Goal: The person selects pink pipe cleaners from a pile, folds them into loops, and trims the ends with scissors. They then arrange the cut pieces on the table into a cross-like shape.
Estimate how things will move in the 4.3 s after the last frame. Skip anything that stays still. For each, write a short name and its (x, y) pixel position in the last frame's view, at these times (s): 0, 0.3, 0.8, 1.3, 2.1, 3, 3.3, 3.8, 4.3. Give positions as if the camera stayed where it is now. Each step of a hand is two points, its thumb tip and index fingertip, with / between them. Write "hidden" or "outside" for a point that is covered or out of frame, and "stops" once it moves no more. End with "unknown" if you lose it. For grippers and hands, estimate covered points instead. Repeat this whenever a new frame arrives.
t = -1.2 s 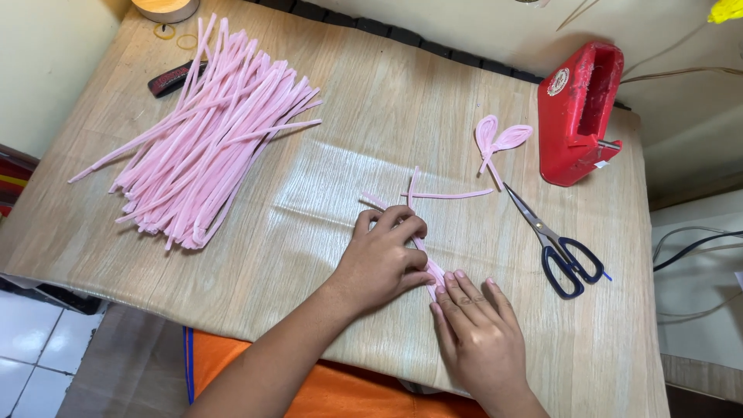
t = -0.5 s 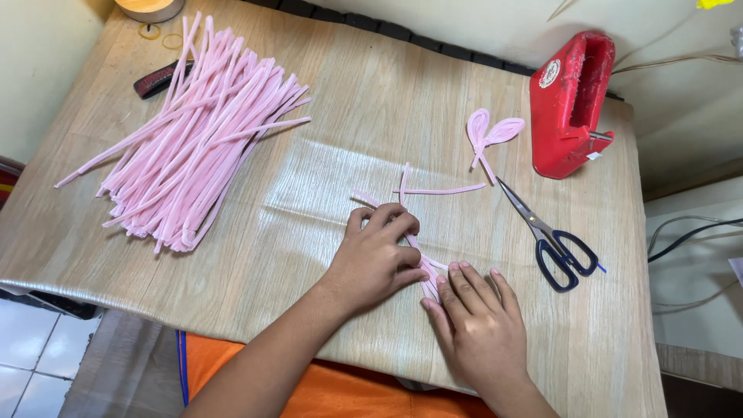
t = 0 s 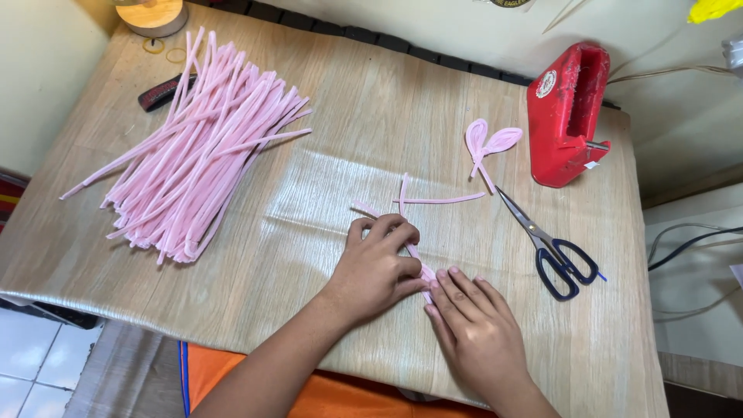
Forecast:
right hand: (428, 310)/(428, 285) (445, 315)/(434, 296) (426, 319)/(436, 301) (428, 311)/(432, 293) (425, 311)/(430, 296) (432, 314)/(435, 284) (427, 316)/(436, 284) (446, 309)/(438, 292) (460, 324)/(439, 295)

